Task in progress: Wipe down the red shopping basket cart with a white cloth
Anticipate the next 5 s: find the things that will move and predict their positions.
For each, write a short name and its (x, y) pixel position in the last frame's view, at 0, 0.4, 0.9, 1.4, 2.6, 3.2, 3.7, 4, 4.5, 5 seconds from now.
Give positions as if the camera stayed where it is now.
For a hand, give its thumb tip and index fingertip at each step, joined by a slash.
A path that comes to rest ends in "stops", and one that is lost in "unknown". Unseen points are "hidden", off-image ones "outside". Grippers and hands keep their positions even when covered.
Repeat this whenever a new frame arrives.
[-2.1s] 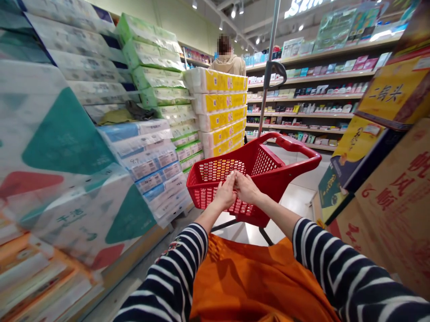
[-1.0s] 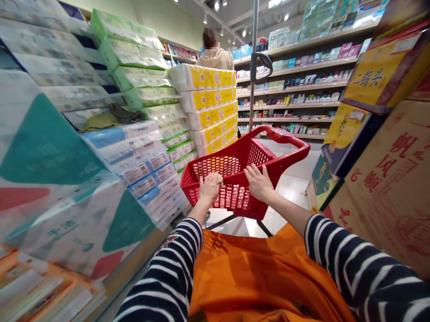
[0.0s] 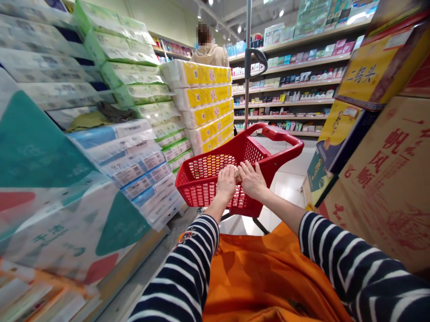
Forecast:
small white cloth: (237, 174) (235, 174) (231, 173) (271, 154) (216, 178) (195, 199) (206, 196) (204, 185) (214, 184) (226, 181)
left hand: (231, 178)/(231, 167) (241, 176)/(243, 162) (224, 188)/(224, 171) (222, 188)/(222, 173) (202, 201)/(200, 183) (190, 224)/(184, 207) (202, 219)/(197, 201) (206, 218)/(202, 200) (216, 218)/(211, 200) (225, 215)/(222, 196)
right hand: (243, 179)/(238, 166) (249, 175)/(245, 162) (233, 175)/(231, 168) (271, 158)/(267, 151) (222, 182)/(213, 180) (197, 204)/(193, 205) (209, 202)/(203, 202) (211, 194)/(203, 194) (221, 192)/(212, 192) (234, 189)/(225, 189)

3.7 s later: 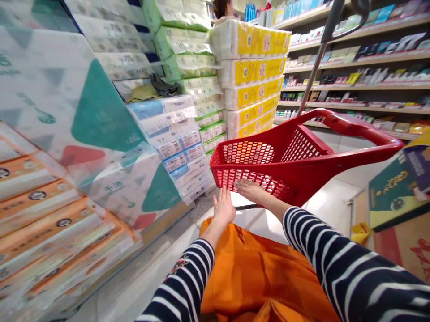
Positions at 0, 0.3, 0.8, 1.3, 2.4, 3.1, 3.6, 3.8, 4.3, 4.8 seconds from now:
small white cloth: (238, 185) (240, 174) (250, 175) (266, 175) (329, 158) (279, 170) (261, 172) (262, 181) (252, 177) (239, 173)
left hand: (232, 208)/(229, 189) (237, 208)/(234, 189) (247, 211)/(244, 191) (259, 211)/(258, 191) (288, 213)/(289, 190) (275, 212)/(274, 190) (260, 202)/(258, 180) (254, 203)/(252, 181) (244, 200)/(240, 179) (238, 200)/(234, 180)
right hand: (240, 192)/(234, 190) (246, 185)/(237, 183) (257, 186)/(247, 183) (274, 187)/(263, 183) (337, 171)/(323, 163) (283, 183)/(274, 178) (265, 183)/(256, 178) (264, 192)/(256, 187) (254, 186)/(246, 183) (242, 184)/(236, 180)

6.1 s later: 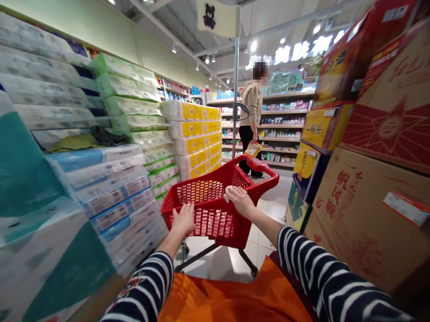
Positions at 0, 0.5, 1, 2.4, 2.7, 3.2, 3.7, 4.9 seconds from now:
red shopping basket cart: (212, 206) (212, 204) (209, 202) (210, 199) (211, 197) (217, 195) (219, 193) (221, 195)
small white cloth: (228, 194) (260, 177) (245, 181) hidden hidden hidden (221, 218) (227, 216)
left hand: (191, 223)/(195, 205) (193, 225)/(196, 207) (193, 227)/(190, 208) (192, 241)/(192, 219) (193, 239)/(190, 216) (196, 238)/(194, 215) (197, 236)/(197, 215) (207, 236)/(208, 216)
right hand: (230, 197)/(225, 193) (261, 183)/(255, 177) (247, 183)/(241, 179) (216, 204)/(213, 202) (205, 216)/(204, 218) (228, 207)/(225, 208) (222, 225)/(218, 216) (232, 219)/(227, 211)

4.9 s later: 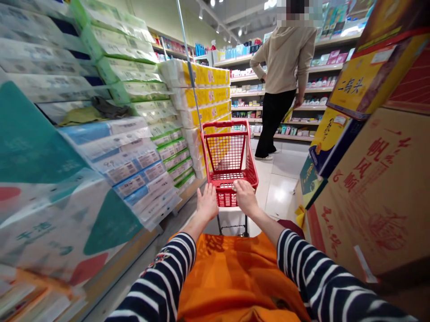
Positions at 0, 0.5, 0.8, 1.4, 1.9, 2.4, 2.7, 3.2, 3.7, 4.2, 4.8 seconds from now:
right hand: (239, 190)/(234, 182) (244, 188)/(239, 181) (243, 189)/(236, 182) (235, 193)/(230, 183) (236, 191)/(229, 183) (225, 193)/(220, 185) (229, 191)/(225, 184) (233, 189)/(230, 182) (239, 189)/(235, 181) (228, 189)/(226, 183) (238, 186)/(236, 182)

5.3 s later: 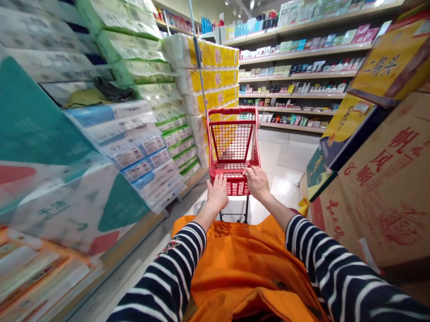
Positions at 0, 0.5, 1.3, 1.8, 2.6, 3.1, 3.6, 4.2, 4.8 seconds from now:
small white cloth: (245, 173) (246, 171) (213, 186) (222, 191) (235, 186) (251, 184) (251, 184) (235, 177) (270, 174)
left hand: (225, 193)/(226, 177) (224, 194)/(225, 177) (211, 205)/(208, 188) (217, 208)/(214, 190) (226, 209)/(225, 191) (230, 210)/(231, 191) (223, 195)/(224, 177) (218, 192)/(221, 176) (244, 197)/(249, 181)
right hand: (246, 177)/(244, 169) (253, 176)/(248, 170) (217, 197)/(212, 196) (225, 199)/(220, 196) (241, 197)/(233, 194) (256, 192)/(248, 187) (259, 188)/(250, 182) (240, 182)/(232, 175) (273, 177)/(266, 170)

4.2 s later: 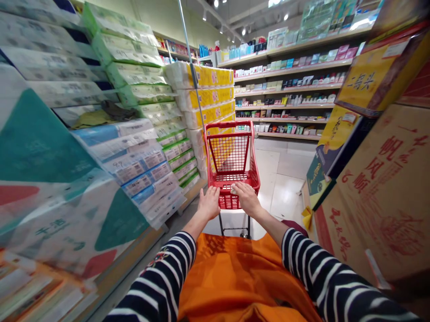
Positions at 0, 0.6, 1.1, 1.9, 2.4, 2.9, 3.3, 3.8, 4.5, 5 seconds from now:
red shopping basket cart: (232, 168) (236, 171) (233, 172) (232, 175) (229, 175) (226, 175) (226, 175) (226, 176) (227, 175) (230, 177)
small white cloth: (234, 189) (268, 184) (250, 192) (275, 186) (265, 186) (253, 182) (260, 173) (239, 180) (265, 176) (239, 175)
left hand: (218, 204)/(220, 188) (243, 208)/(248, 191) (239, 200)/(243, 186) (220, 185)/(225, 170) (219, 186)/(224, 173) (221, 191)/(224, 173) (221, 193)/(224, 174) (221, 192)/(224, 174) (217, 189)/(218, 171) (218, 189)/(219, 170)
right hand: (239, 193)/(231, 186) (272, 187)/(264, 180) (256, 194)/(249, 189) (282, 188)/(273, 183) (271, 192)/(264, 182) (258, 186)/(252, 178) (266, 175)/(263, 169) (243, 185)/(240, 177) (268, 175)/(263, 170) (245, 182)/(241, 173)

